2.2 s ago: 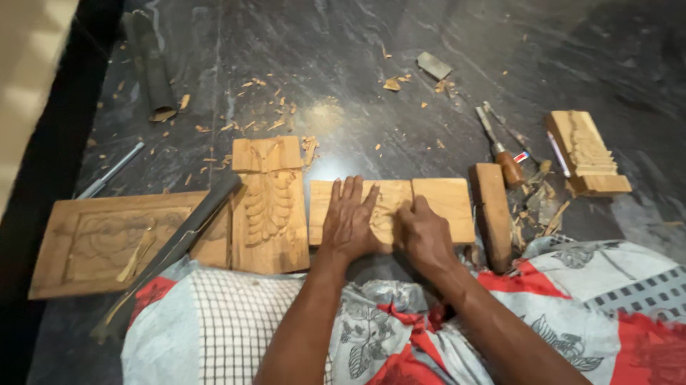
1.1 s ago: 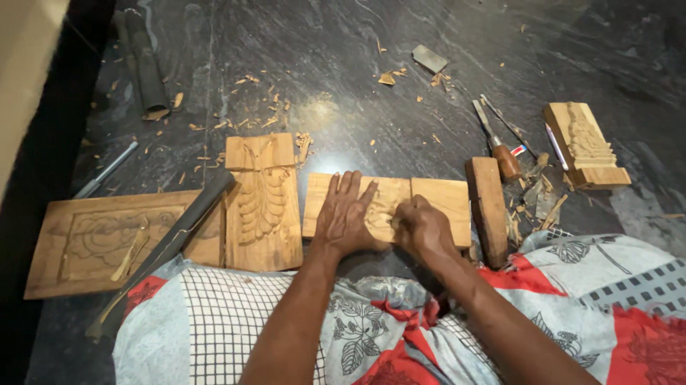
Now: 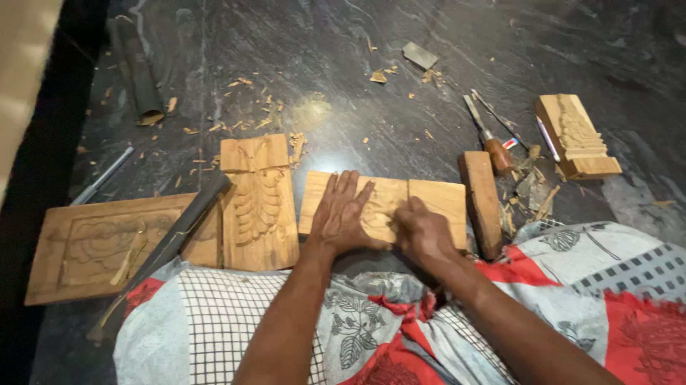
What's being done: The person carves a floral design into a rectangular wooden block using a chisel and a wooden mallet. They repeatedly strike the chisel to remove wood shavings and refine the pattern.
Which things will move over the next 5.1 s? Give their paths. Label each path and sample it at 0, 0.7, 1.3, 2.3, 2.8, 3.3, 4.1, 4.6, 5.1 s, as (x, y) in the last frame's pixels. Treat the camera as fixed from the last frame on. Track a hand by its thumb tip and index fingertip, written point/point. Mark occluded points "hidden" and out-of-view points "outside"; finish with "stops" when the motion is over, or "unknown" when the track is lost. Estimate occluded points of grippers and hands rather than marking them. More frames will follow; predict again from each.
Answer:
small piece of sandpaper: hidden hidden hidden hidden hidden hidden hidden (444, 192) (400, 196)
left hand: (384, 244)/(368, 181) (384, 243)/(372, 179) (384, 243)/(373, 182) (384, 245)/(374, 179) (381, 244)/(374, 181) (383, 245)/(373, 182) (385, 247)/(375, 184) (384, 250)/(346, 175) (394, 246)/(367, 170)
right hand: (385, 220)/(386, 216) (386, 219)/(389, 216) (388, 221)/(389, 218) (385, 226)/(387, 216) (382, 231)/(386, 220) (386, 227)/(388, 221) (388, 217)/(387, 214) (441, 192)/(443, 188) (398, 201)/(402, 194)

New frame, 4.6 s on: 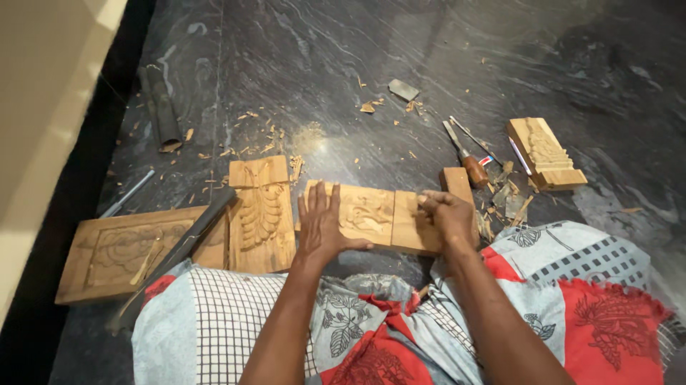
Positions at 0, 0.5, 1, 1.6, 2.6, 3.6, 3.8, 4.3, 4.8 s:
light wooden block with floral carving: (375, 216) (368, 213) (371, 211) (369, 211) (366, 210) (367, 213) (373, 216) (373, 212) (363, 206)
small piece of sandpaper: (422, 200) (382, 203) (384, 213) (382, 212) (377, 212) hidden hidden hidden (367, 199)
left hand: (368, 251)/(333, 184) (378, 248)/(353, 182) (379, 244)/(359, 180) (382, 245)/(357, 180) (379, 245)/(357, 181) (394, 240)/(381, 244) (368, 235)/(363, 241) (379, 247)/(346, 232) (400, 260)/(328, 219)
right hand: (420, 200)/(422, 197) (380, 208)/(384, 202) (376, 215)/(382, 212) (377, 213)/(379, 208) (376, 217)/(382, 213) (417, 191)/(426, 188) (419, 198)/(429, 195) (416, 209)/(416, 213) (365, 205)/(367, 201)

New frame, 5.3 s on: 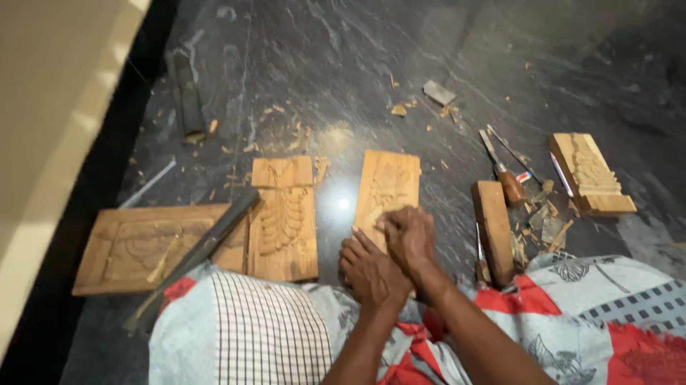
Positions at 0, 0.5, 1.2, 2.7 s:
small piece of sandpaper: (383, 221) (384, 208) (385, 205) (383, 218)
right hand: (379, 221)/(382, 217) (382, 206)/(386, 202) (385, 210)/(387, 209) (380, 217)/(385, 215)

